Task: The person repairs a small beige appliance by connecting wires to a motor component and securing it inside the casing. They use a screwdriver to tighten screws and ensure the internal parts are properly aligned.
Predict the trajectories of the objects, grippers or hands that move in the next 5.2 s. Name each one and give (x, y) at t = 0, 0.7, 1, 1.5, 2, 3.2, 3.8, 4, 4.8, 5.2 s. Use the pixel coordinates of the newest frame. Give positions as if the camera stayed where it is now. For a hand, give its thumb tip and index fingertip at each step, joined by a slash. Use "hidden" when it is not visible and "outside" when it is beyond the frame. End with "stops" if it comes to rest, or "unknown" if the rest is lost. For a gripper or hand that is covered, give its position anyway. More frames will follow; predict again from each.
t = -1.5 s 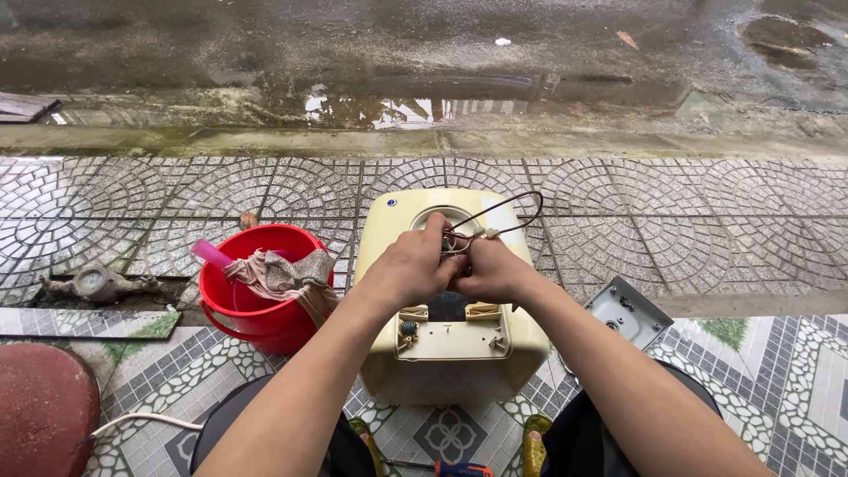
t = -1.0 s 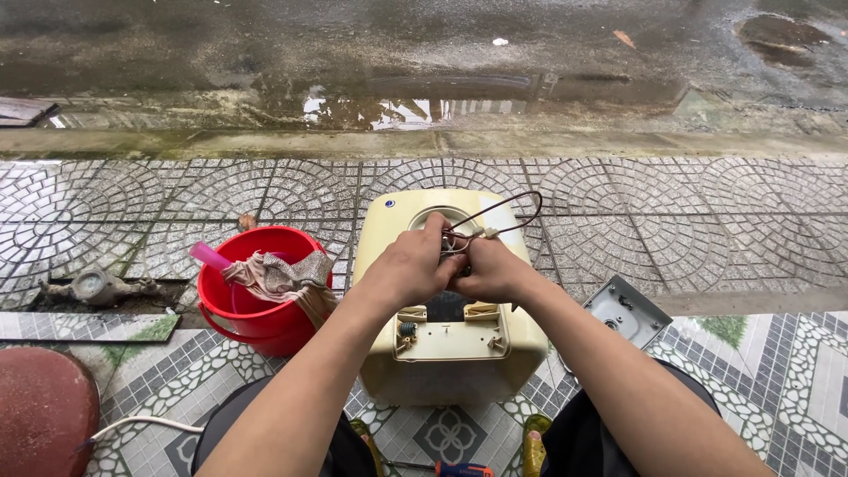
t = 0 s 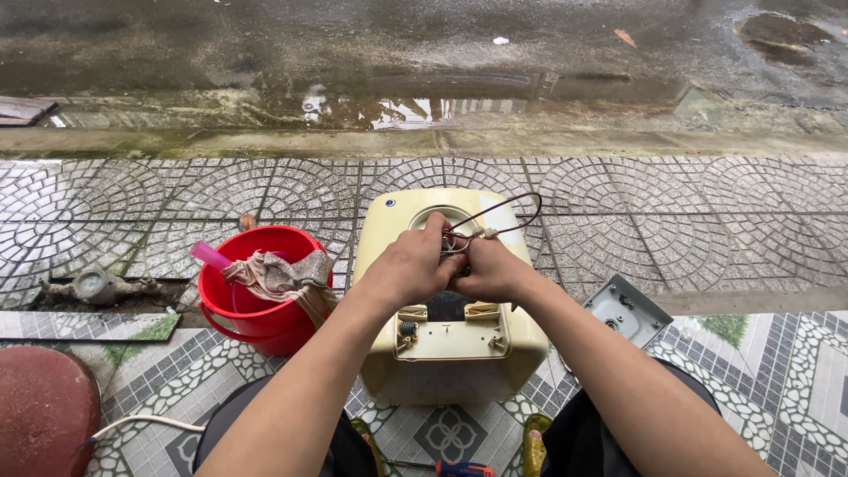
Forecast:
left hand: (457, 258)/(443, 235) (455, 260)/(442, 235) (454, 261)/(441, 237) (454, 264)/(439, 241) (453, 263)/(439, 241) (450, 268)/(432, 250) stops
right hand: (450, 275)/(450, 271) (453, 276)/(451, 271) (452, 276)/(447, 271) (452, 285)/(453, 276) (451, 280)/(450, 275) (447, 292)/(449, 284) stops

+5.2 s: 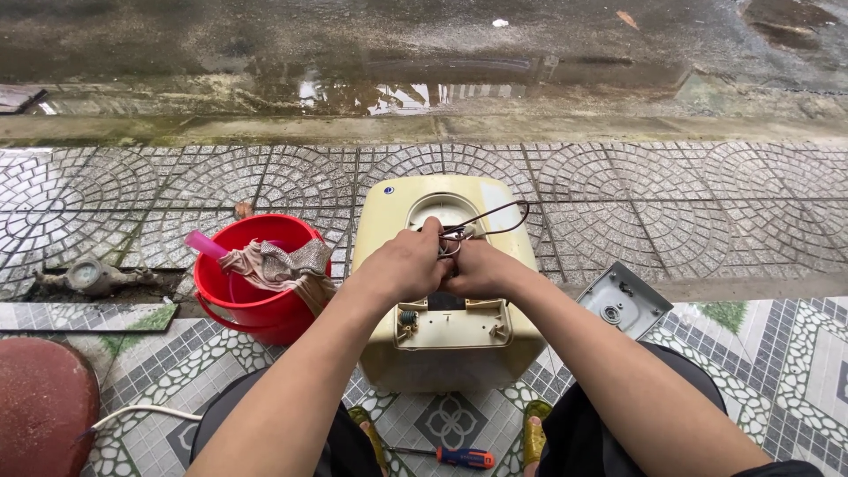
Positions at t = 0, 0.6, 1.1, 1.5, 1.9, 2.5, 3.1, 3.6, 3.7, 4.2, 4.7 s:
grey electrical component with wires: (449, 245) (450, 243) (451, 236) (455, 229) (451, 228) (465, 256) (462, 271) (460, 285) (461, 289) (465, 304) (460, 282)
bent metal bracket: hidden hidden hidden (511, 281) (514, 273) (524, 251) stops
left hand: (448, 264)/(431, 244) (444, 259)/(430, 240) (446, 232)/(436, 213) (451, 213)/(438, 198) (457, 193)/(442, 186) (477, 212)/(466, 210) (473, 227)/(464, 222) (476, 251)/(466, 243) (480, 255)/(471, 246) (489, 273)/(478, 262) (486, 244)/(470, 241)
right hand: (444, 286)/(448, 278) (441, 285)/(448, 273) (438, 269)/(441, 258) (436, 254)/(444, 242) (445, 240)/(445, 220) (483, 183)/(480, 178) (482, 186)/(483, 184) (480, 190)/(478, 181) (481, 192)/(478, 180) (471, 205)/(470, 186) (476, 184)/(478, 167)

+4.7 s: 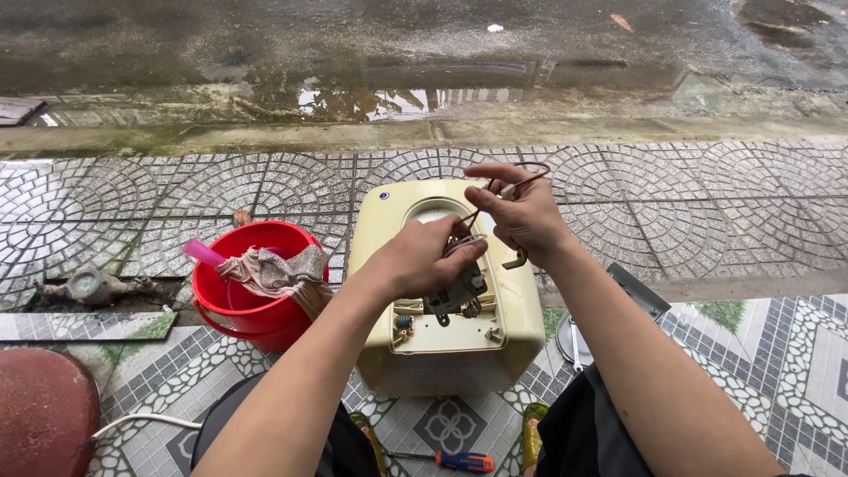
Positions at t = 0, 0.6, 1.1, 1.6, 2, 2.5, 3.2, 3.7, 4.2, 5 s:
grey electrical component with wires: (454, 286) (452, 282) (451, 285) (450, 287) (450, 287) (449, 284) (451, 282) (449, 285) (450, 286) (445, 302)
left hand: (480, 248)/(465, 245) (478, 225)/(459, 244) (479, 231)/(456, 248) (478, 238)/(456, 245) (479, 241)/(456, 246) (476, 236)/(453, 243) (476, 227)/(459, 247) (478, 236)/(454, 250) (479, 238)/(455, 251) (476, 269)/(448, 271)
right hand: (469, 188)/(471, 171) (480, 173)/(492, 145) (478, 175)/(485, 161) (475, 178)/(484, 168) (497, 157)/(482, 166) (558, 149)/(478, 157) (537, 146)/(479, 153) (513, 159)/(475, 158) (510, 159)/(474, 161) (461, 201)/(451, 192)

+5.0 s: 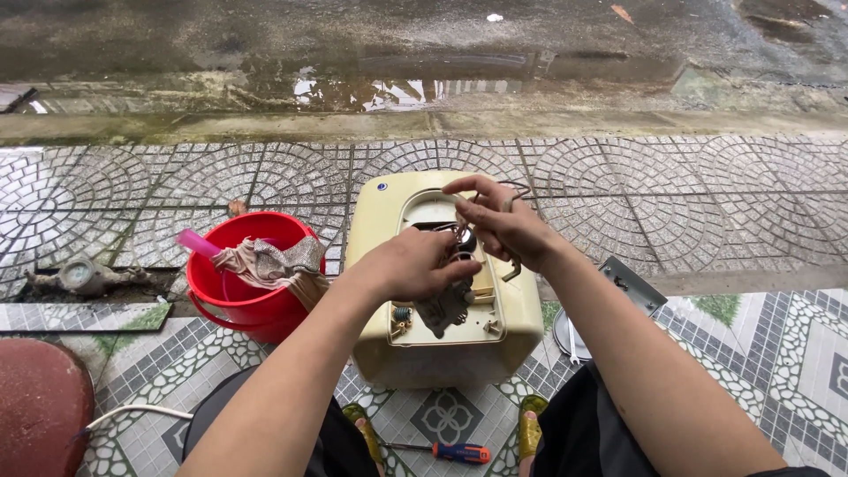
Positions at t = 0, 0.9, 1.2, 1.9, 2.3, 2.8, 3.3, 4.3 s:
grey electrical component with wires: (444, 299) (471, 271) (470, 275) (471, 286) (471, 287) stops
bent metal bracket: (513, 260) (528, 231) (527, 232) (517, 246) (518, 250) (519, 250) (519, 253) (518, 260)
left hand: (475, 267)/(447, 269) (463, 206)/(461, 239) (462, 208)/(461, 241) (471, 220)/(458, 253) (473, 222)/(459, 255) (474, 227)/(459, 258) (476, 229)/(458, 260) (476, 236)/(461, 264)
right hand: (461, 199)/(451, 189) (561, 148)/(479, 148) (544, 137)/(482, 157) (504, 152)/(464, 182) (495, 158)/(464, 186) (493, 159)/(465, 187) (492, 161)/(464, 189) (474, 177)/(462, 197)

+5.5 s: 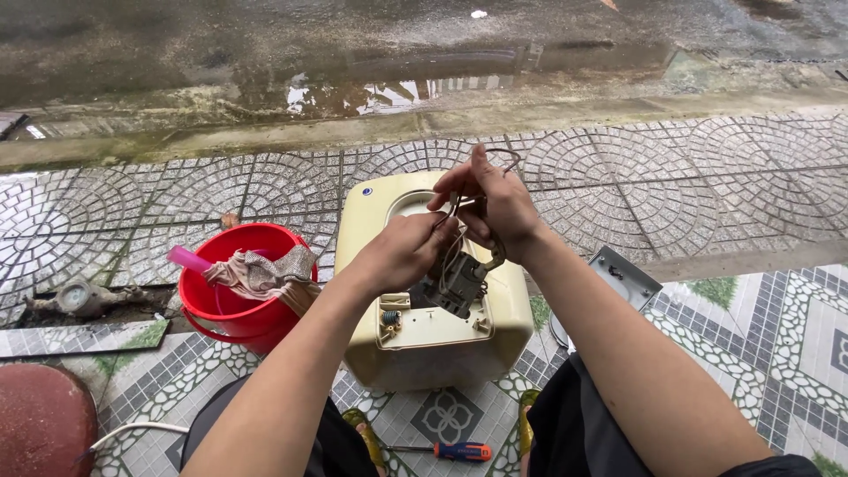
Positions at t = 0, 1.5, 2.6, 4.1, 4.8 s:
grey electrical component with wires: (457, 281) (471, 274) (460, 281) (444, 279) (438, 278)
bent metal bracket: (497, 252) (489, 234) (479, 240) (491, 240) (504, 245)
left hand: (455, 217)/(445, 253) (467, 205)/(468, 205) (480, 209)/(474, 217) (451, 183)/(458, 219) (438, 179)/(451, 214)
right hand: (484, 144)/(441, 186) (540, 121)/(487, 156) (528, 140)/(467, 165) (447, 172)/(454, 207) (474, 151)/(468, 189)

